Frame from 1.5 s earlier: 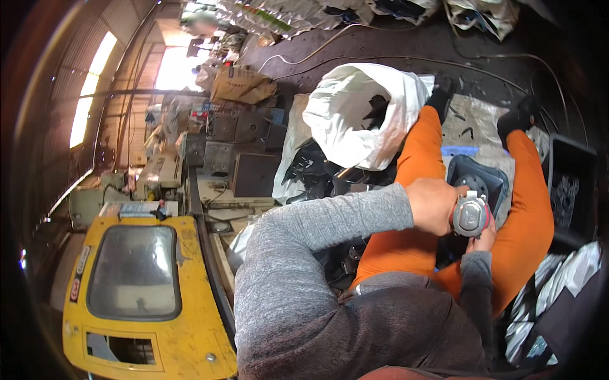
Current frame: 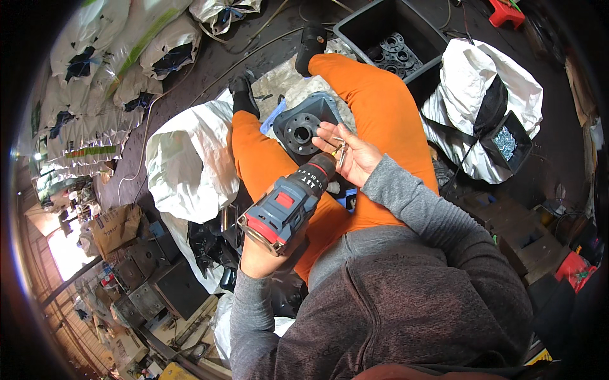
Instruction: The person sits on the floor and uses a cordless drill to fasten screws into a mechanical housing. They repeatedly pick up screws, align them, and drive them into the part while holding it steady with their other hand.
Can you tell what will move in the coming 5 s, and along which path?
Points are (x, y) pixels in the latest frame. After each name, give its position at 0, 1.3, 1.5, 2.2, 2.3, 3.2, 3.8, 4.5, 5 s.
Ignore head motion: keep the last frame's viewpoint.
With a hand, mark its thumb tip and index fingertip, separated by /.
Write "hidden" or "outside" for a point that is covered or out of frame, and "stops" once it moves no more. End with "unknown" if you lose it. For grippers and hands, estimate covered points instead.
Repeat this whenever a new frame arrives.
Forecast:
grey and red cordless drill: (285, 204) (291, 201) (260, 173) (261, 147) (264, 153) (322, 240) (302, 236) stops
black plastic horn housing with flange: (306, 126) (306, 126) (306, 126) (310, 133) (309, 134) (309, 108) (239, 276) (225, 280) (225, 280)
left hand: (302, 220)/(304, 206) (301, 215)/(300, 179) (279, 184)/(283, 165) (266, 163)/(268, 143) (268, 164)/(275, 144) (324, 250)/(314, 216) (212, 290)/(216, 287) (201, 188)/(198, 184) (215, 158)/(215, 159)
right hand: (341, 122)/(322, 125) (337, 117)/(319, 129) (344, 119)/(331, 130) (309, 140)/(313, 145) (309, 141)/(312, 145) (334, 105)/(336, 108) (303, 138)/(294, 132) (368, 112)/(354, 107) (365, 123)/(352, 125)

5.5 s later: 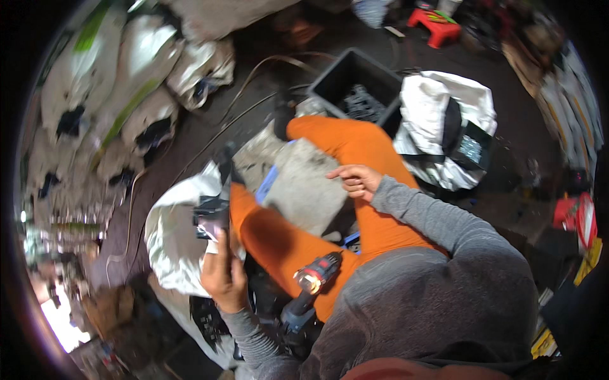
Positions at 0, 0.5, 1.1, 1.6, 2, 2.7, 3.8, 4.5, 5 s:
grey and red cordless drill: (312, 283) (312, 283) (312, 283) (326, 282) (335, 281) (298, 285) (310, 304) (267, 254) (282, 260)
black plastic horn housing: (213, 211) (309, 199) (312, 196) stops
round black flange with holes: hidden hidden (361, 111) (306, 188) (309, 195) (309, 198) (309, 198) (305, 199) (308, 207)
handful of silver screws: hidden hidden hidden hidden hidden (341, 220) (363, 246) hidden hidden
left hand: (228, 255)/(221, 230) (326, 240)/(329, 228) (309, 237)/(304, 223) (335, 301)/(316, 284) (335, 293)/(321, 270) (326, 299)/(313, 277) (322, 312)/(302, 275) (287, 268)/(279, 258) (298, 272)/(293, 255)
right hand: (341, 174)/(330, 176) (365, 110)/(365, 105) (370, 121)/(372, 112) (326, 185)/(318, 183) (330, 197)/(323, 192) (345, 219)/(327, 189) (375, 256)/(331, 258) (305, 190)/(314, 187) (312, 202)/(316, 203)

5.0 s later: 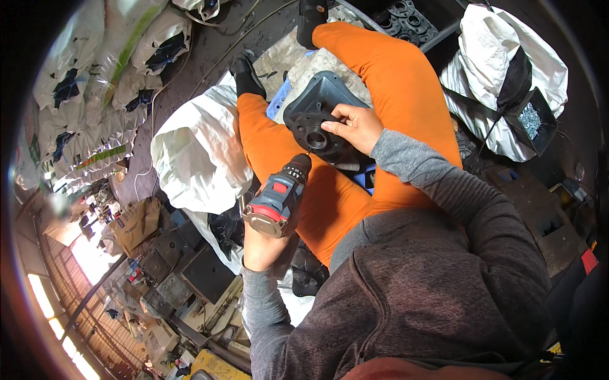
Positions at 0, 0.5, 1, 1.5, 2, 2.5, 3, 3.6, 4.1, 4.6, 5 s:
grey and red cordless drill: (278, 198) (284, 191) (287, 175) (291, 177) (269, 209) (293, 224) (281, 231) (291, 236) (271, 207) (257, 181) (257, 170)
round black flange with holes: (317, 134) (322, 135) (319, 127) (320, 125) (318, 117) (317, 125) stops
handful of silver screws: hidden hidden hidden hidden (328, 97) (356, 149) (345, 157) (343, 162) hidden hidden hidden
left hand: (294, 214)/(289, 194) (298, 206)/(295, 191) (293, 199)/(289, 171) (299, 199)/(296, 181) (294, 220)/(286, 201) (319, 231)/(313, 219) (307, 244)/(301, 232) (306, 243)/(302, 218) (295, 220)/(294, 199) (278, 196)/(273, 183) (276, 189)/(269, 171)
right hand: (323, 128)/(330, 128) (328, 132)/(335, 130) (321, 113)/(330, 107) (320, 113)/(324, 106) (318, 102)/(315, 97) (355, 104)/(326, 118) (347, 149)/(337, 146) (338, 152)/(334, 152) (346, 125)/(340, 129) (327, 97)/(335, 109) (322, 98)/(330, 111)

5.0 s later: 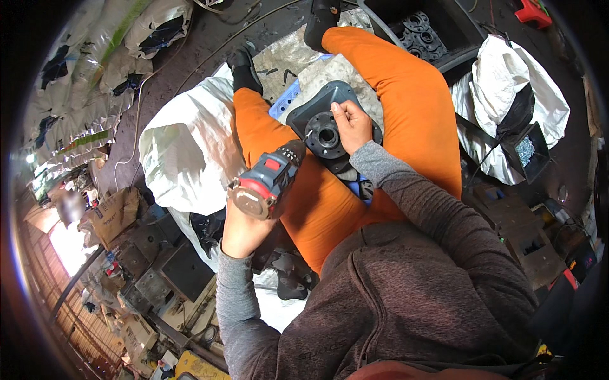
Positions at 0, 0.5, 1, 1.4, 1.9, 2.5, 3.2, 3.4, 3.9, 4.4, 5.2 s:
grey and red cordless drill: (266, 180) (273, 158) (269, 167) (269, 164) (244, 193) (259, 195) (264, 196) (274, 184) (289, 164) (289, 156) (269, 191)
black plastic horn housing: (330, 123) (332, 121) (334, 120) (336, 124) (335, 126) (329, 126) (327, 130) (328, 128) (334, 120) (340, 116) (337, 134)
handful of silver screws: hidden (331, 95) (331, 94) (332, 94) (332, 94) (335, 95) (335, 96) (335, 96) (332, 95) (330, 97) (352, 84)
left hand: (281, 200)/(276, 180) (273, 185)/(267, 168) (275, 191)/(272, 158) (271, 187)/(268, 172) (263, 215)/(260, 201) (277, 207)/(273, 196) (282, 208)/(280, 193) (289, 200)/(287, 181) (292, 192)/(290, 172) (293, 181)/(293, 153) (295, 210)/(294, 190)
right hand: (333, 105)/(338, 119) (320, 104)/(330, 115) (313, 105)/(330, 118) (306, 105)/(323, 113) (324, 93)/(323, 118) (329, 103)/(334, 118) (330, 104)/(338, 120) (333, 103)/(341, 119) (330, 100)/(327, 115) (329, 102)/(326, 113) (349, 92)/(348, 79)

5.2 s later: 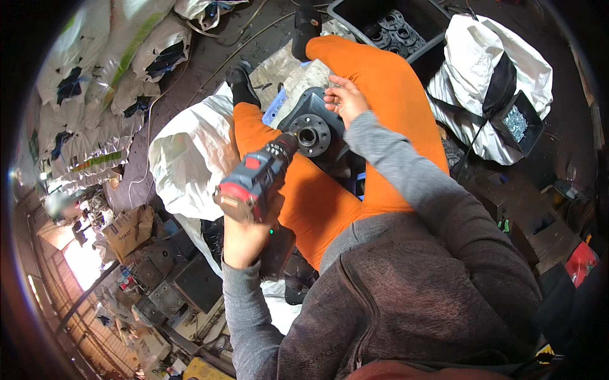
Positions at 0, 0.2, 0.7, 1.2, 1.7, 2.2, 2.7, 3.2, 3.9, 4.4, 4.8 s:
grey and red cordless drill: (255, 180) (277, 213) (283, 226) (279, 224) (243, 195) (255, 166) (259, 166) (265, 194) (271, 222) (287, 239) (286, 228)
silver screw: hidden hidden hidden hidden hidden hidden hidden hidden hidden (351, 147) (331, 155)
left hand: (279, 197)/(277, 179) (296, 227)/(295, 212) (300, 237)/(303, 225) (295, 248)/(294, 228) (266, 214)/(263, 198) (267, 192)/(263, 174) (265, 194)/(266, 174) (274, 199)/(282, 174) (284, 237)/(276, 221) (304, 242)/(304, 232) (302, 237)/(302, 227)
right hand: (330, 93)/(329, 82) (350, 127)/(336, 86) (351, 162)/(308, 128) (358, 181)/(293, 158) (319, 115)/(317, 92) (319, 128)/(317, 119) (317, 132)/(314, 122) (328, 119)/(324, 99) (502, 112)/(504, 107) (368, 133)/(360, 136) (339, 143)/(331, 150)

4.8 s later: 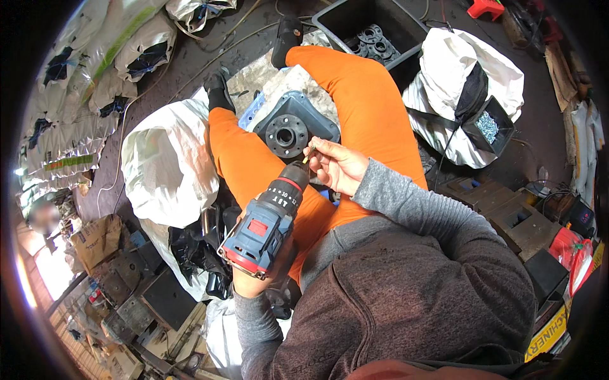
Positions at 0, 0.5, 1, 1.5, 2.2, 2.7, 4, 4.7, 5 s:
grey and red cordless drill: (265, 223) (271, 207) (262, 172) (270, 175) (311, 225) (288, 239) stops
black plastic horn housing: (297, 128) (297, 128) (294, 132) (294, 135) (300, 120) (201, 242) hidden hidden hidden
round black flange with holes: (285, 136) (285, 136) (283, 140) (284, 146) (301, 122) (212, 242) hidden hidden hidden
silver screw: (310, 152) (300, 154) (302, 134) hidden hidden hidden hidden hidden hidden
left hand: (281, 237)/(281, 225) (284, 226)/(273, 192) (267, 192)/(265, 177) (272, 194)/(277, 171) (304, 237)/(294, 199) (197, 260)/(194, 250) (197, 145)/(189, 152) (164, 167)/(164, 178) (101, 225)/(118, 217)
right hand: (319, 140)/(310, 147) (305, 147)/(299, 154) (299, 149)/(303, 142) (298, 160)/(303, 147) (318, 127)/(320, 116) (257, 188)/(236, 165) (310, 117)/(305, 115) (373, 73)/(379, 66) (377, 49)/(379, 43)

